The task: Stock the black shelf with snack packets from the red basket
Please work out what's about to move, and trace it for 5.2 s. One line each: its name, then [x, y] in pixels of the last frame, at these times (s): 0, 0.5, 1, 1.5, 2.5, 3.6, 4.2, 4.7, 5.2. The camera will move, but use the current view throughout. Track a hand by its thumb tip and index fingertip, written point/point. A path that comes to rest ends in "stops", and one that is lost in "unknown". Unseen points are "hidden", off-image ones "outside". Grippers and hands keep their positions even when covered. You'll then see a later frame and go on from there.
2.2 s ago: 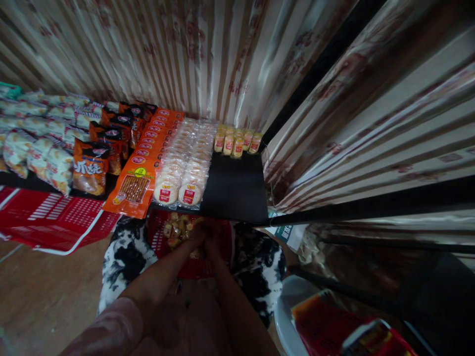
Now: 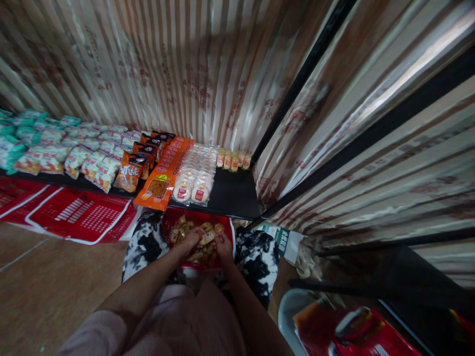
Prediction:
small yellow snack packet with red label: [207, 237] [209, 238] [211, 236] [214, 235] [219, 231] [223, 227] [227, 222] [232, 202] [234, 194]
left hand: [202, 239]/[205, 235] [204, 236]/[208, 234] [205, 233]/[210, 230] [209, 231]/[211, 228] [209, 235]/[210, 231] [213, 229]/[218, 226] [220, 219]/[227, 216] [227, 205]/[229, 191] [229, 199]/[232, 188]
right hand: [215, 233]/[216, 234] [215, 232]/[216, 237] [217, 233]/[218, 238] [221, 233]/[222, 238] [224, 234]/[225, 226] [230, 230]/[234, 225] [229, 227]/[231, 221] [234, 210]/[233, 207] [235, 201]/[234, 200]

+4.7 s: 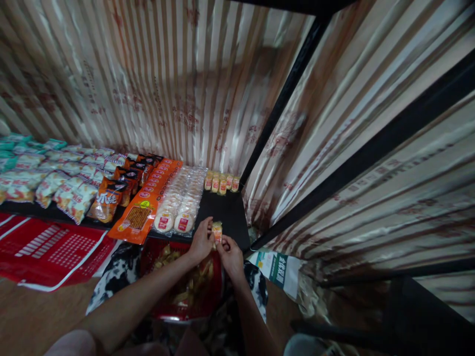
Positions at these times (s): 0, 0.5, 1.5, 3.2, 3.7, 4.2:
small yellow snack packet with red label: [217, 231] [219, 222] [228, 202] [233, 189] stops
left hand: [211, 235]/[213, 219] [214, 228]/[217, 214] [223, 212]/[226, 206] [242, 199]/[243, 190] unknown
right hand: [218, 241]/[217, 238] [221, 229]/[220, 228] [231, 208]/[231, 205] [231, 197]/[232, 190] stops

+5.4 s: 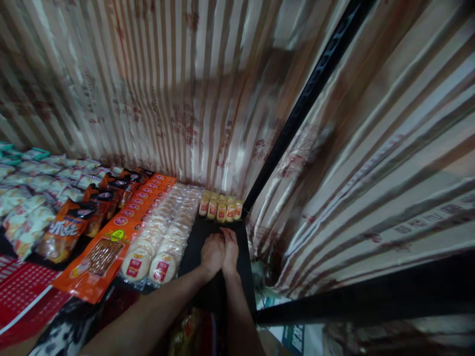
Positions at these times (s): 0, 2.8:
right hand: [223, 241]/[219, 228] outside

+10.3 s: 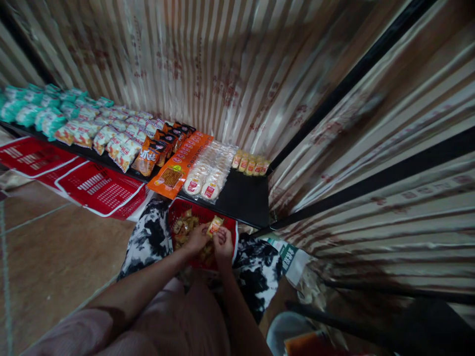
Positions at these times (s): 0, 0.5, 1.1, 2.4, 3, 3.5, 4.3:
small yellow snack packet with red label: [215, 226] [228, 211] [242, 196] [264, 176] [271, 174] stops
left hand: [211, 237]/[215, 228] [222, 221]/[224, 215] [233, 207]/[238, 202] [256, 183]/[257, 181] [262, 179]/[263, 177] [264, 177]/[264, 176] [263, 175]/[262, 176]
right hand: [215, 232]/[218, 229] [227, 220]/[229, 215] [241, 204]/[242, 201] [263, 186]/[264, 182] [261, 189]/[264, 181] unknown

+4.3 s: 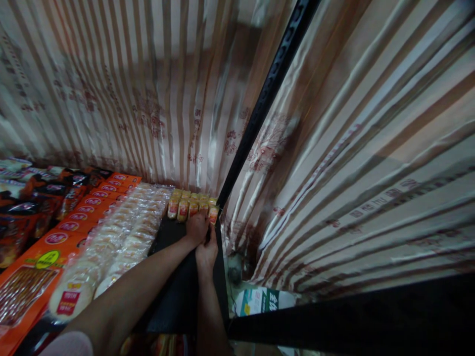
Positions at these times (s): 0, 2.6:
left hand: [207, 219]/[207, 219] [207, 247]/[213, 238]
right hand: [204, 236]/[212, 223] [206, 246]/[207, 236]

